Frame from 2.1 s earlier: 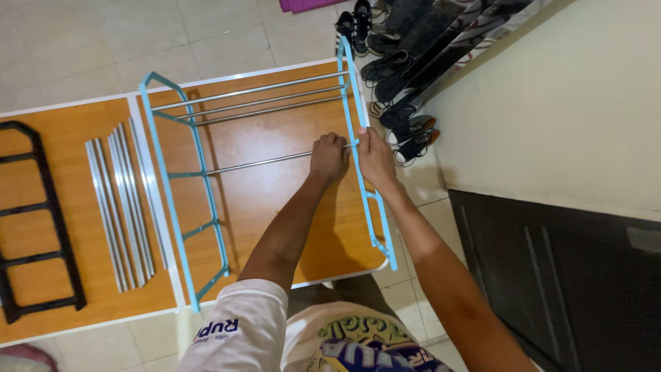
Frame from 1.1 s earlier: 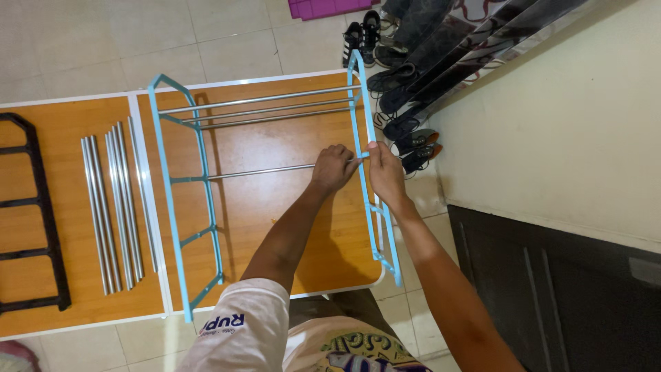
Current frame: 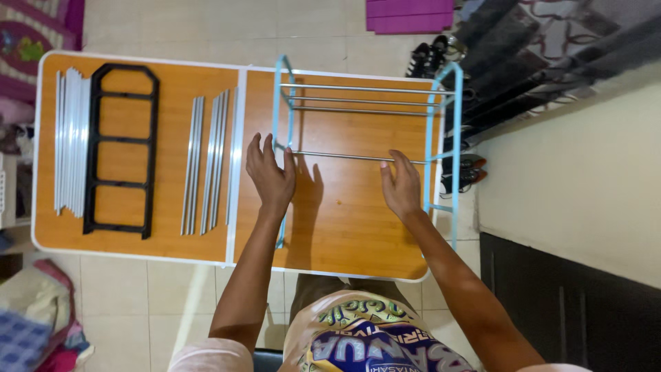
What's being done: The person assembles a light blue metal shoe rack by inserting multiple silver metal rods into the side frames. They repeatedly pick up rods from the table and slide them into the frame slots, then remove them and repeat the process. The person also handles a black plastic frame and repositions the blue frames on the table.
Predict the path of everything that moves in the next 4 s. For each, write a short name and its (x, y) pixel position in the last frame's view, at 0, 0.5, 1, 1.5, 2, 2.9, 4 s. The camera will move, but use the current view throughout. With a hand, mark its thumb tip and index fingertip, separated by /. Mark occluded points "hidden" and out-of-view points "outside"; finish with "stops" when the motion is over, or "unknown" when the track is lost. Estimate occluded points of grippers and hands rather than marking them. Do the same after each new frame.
light blue side frame: (283, 155) (283, 161) (280, 158) (281, 157) (280, 157) (291, 171) (291, 171)
silver metal rod: (359, 157) (361, 158) (363, 163) (363, 159) (362, 156) (366, 146) (312, 138)
left hand: (286, 150)/(270, 136) (279, 149)/(278, 140) (274, 142)/(279, 136) (274, 146)/(275, 141) (276, 150)/(274, 143) (335, 143)/(337, 136) (271, 147)/(251, 151)
right hand: (384, 163)/(392, 152) (315, 151)/(320, 142) (291, 155)/(295, 155) (289, 153)/(292, 154) (307, 153)/(312, 153) (363, 146)/(365, 147) (349, 138)/(364, 134)

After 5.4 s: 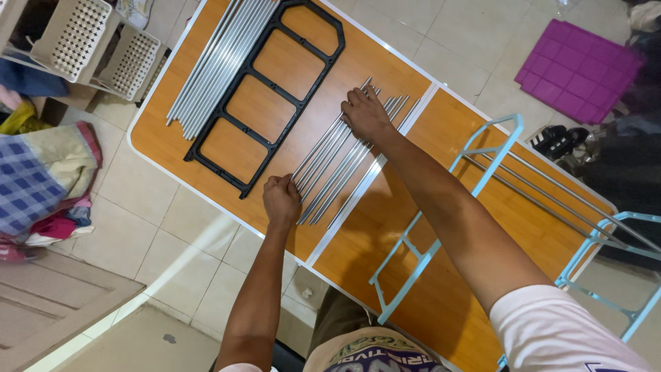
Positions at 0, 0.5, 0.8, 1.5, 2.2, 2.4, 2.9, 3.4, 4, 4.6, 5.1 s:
light blue side frame: (444, 215) (444, 215) (444, 215) (444, 215) (444, 215) (444, 215) (444, 215) (444, 215) (444, 215) (444, 215) (435, 200)
light blue side frame: (594, 297) (594, 297) (594, 297) (594, 297) (560, 286) (556, 281) (553, 279) (552, 280) (547, 279) (585, 307) (584, 297)
silver metal rod: (585, 202) (585, 202) (585, 202) (585, 202) (585, 202) (570, 187) (562, 183) (558, 184) (568, 187) (581, 203) (581, 196)
left hand: (291, 181)/(291, 176) (300, 181)/(296, 173) (329, 183)/(324, 171) (522, 234)/(524, 216) (612, 243)/(620, 221) (626, 235)/(627, 215) (651, 241)/(633, 233) (635, 249)/(622, 234) (633, 244)/(650, 228) (527, 169)/(525, 146) (460, 148)/(458, 135)
right hand: (343, 119)/(347, 109) (345, 114)/(348, 99) (415, 138)/(424, 119) (649, 299)/(655, 287) (656, 239)/(628, 234) (653, 234)/(622, 228) (649, 234)/(614, 230) (651, 236)/(616, 226) (657, 243)/(617, 232) outside (567, 196)/(572, 186)

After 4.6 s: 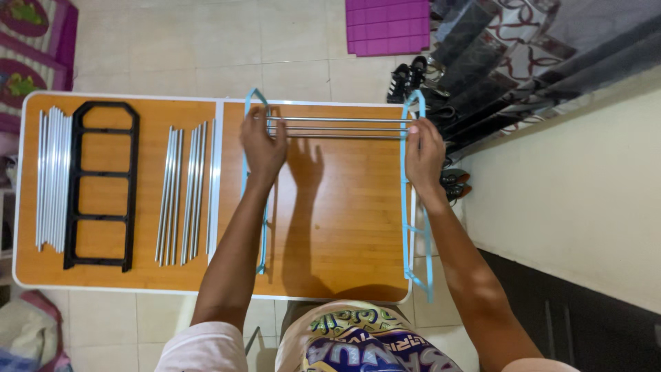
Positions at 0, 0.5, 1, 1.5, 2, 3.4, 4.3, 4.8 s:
light blue side frame: (256, 186) (257, 181) (258, 175) (256, 177) (252, 184) (272, 182) stops
silver metal rod: (339, 120) (335, 115) (338, 111) (342, 108) (342, 107) (320, 129) (170, 184) (171, 183)
left hand: (281, 121)/(268, 107) (248, 134)/(248, 126) (249, 132)/(251, 124) (246, 129)/(249, 121) (254, 127)/(250, 108) (295, 132)/(275, 135) (150, 223)/(150, 227) (162, 245)/(158, 234)
right hand: (413, 127)/(412, 122) (321, 121)/(325, 112) (255, 116)/(258, 117) (257, 116)/(263, 118) (269, 115)/(265, 112) (361, 135)/(378, 132) (187, 156)/(192, 148) (177, 171)/(178, 163)

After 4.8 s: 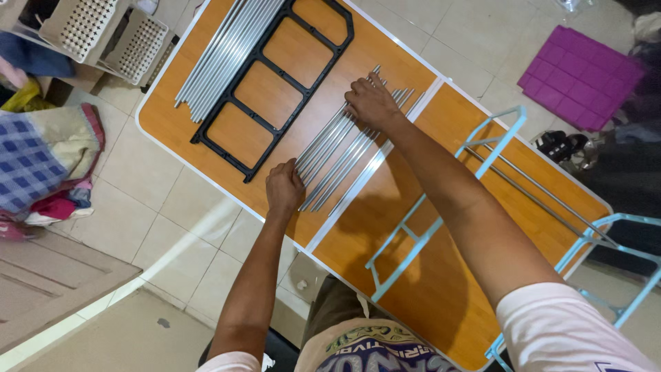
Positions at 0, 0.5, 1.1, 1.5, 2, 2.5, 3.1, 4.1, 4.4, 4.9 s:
light blue side frame: (584, 300) (584, 300) (584, 300) (584, 300) (584, 300) (555, 285) (545, 273) (538, 273) (545, 278) (563, 292)
silver metal rod: (547, 193) (547, 193) (547, 193) (547, 193) (547, 193) (547, 193) (523, 173) (520, 173) (534, 179) (547, 191)
left hand: (294, 172)/(295, 160) (295, 173)/(295, 162) (315, 162)/(310, 150) (412, 179)/(411, 161) (550, 227)/(553, 210) (587, 233)/(593, 218) (592, 229)/(588, 224) (591, 231)/(585, 218) (596, 223)/(597, 203) (556, 204)/(547, 187)
right hand: (348, 110)/(353, 102) (343, 111)/(347, 105) (392, 118)/(398, 101) (564, 215)/(574, 203) outside/(660, 291) (652, 241)/(638, 234) (645, 230)/(619, 227) (647, 231)/(616, 228) outside/(645, 233) (654, 264)/(658, 254)

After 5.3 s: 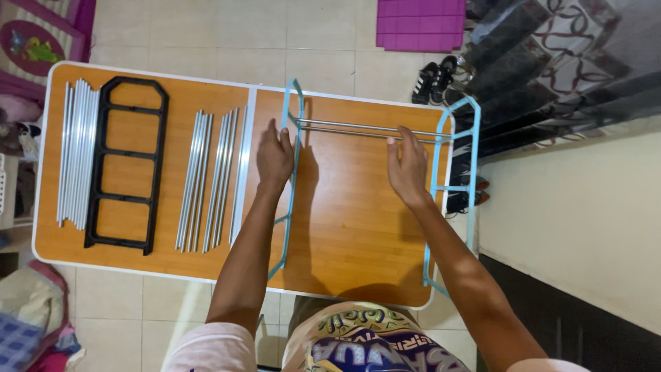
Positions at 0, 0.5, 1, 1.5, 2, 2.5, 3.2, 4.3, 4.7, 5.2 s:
silver metal rod: (375, 128) (374, 124) (372, 124) (374, 128) (383, 130) (379, 129) (342, 126) (264, 140) (202, 172) (197, 173)
left hand: (285, 127)/(273, 116) (285, 124)/(286, 118) (282, 124)/(283, 118) (278, 123)/(278, 118) (292, 127)/(283, 113) (314, 119)/(319, 110) (256, 106)/(257, 99) (231, 164)/(213, 176) (176, 212)/(171, 222) (182, 237)/(181, 230)
right hand: (391, 140)/(400, 127) (312, 120)/(314, 113) (295, 116)/(300, 121) (297, 121)/(303, 121) (324, 120)/(323, 118) (325, 121)/(323, 116) (366, 138)/(373, 135) (293, 129)/(305, 120) (215, 152)/(223, 141) (200, 166)/(199, 155)

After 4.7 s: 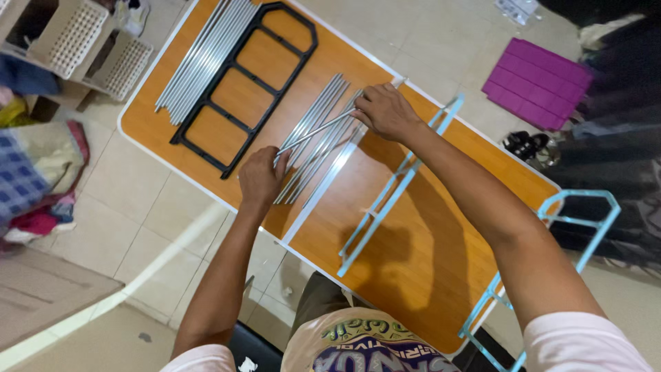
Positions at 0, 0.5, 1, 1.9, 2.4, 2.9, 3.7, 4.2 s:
light blue side frame: (537, 275) (537, 275) (537, 275) (537, 275) (537, 275) (536, 270) (528, 262) (532, 264)
silver metal rod: (324, 126) (298, 121) (301, 124) hidden hidden hidden hidden hidden
silver metal rod: (485, 171) (485, 171) (485, 171) (485, 171) (485, 171) (485, 171) (465, 162) (466, 164)
left hand: (289, 152)/(277, 158) (263, 174)/(264, 167) (266, 176)/(266, 166) (344, 158)/(340, 142) (470, 188)/(469, 169) (531, 204)/(532, 188) (538, 208)/(533, 203) (541, 208)/(534, 205)
right hand: (352, 115)/(362, 109) (307, 117)/(310, 106) (306, 117)/(311, 112) (475, 156)/(486, 141) (582, 247)/(589, 236) (602, 224)/(618, 220) (596, 213)/(582, 210) (605, 216)/(590, 211)

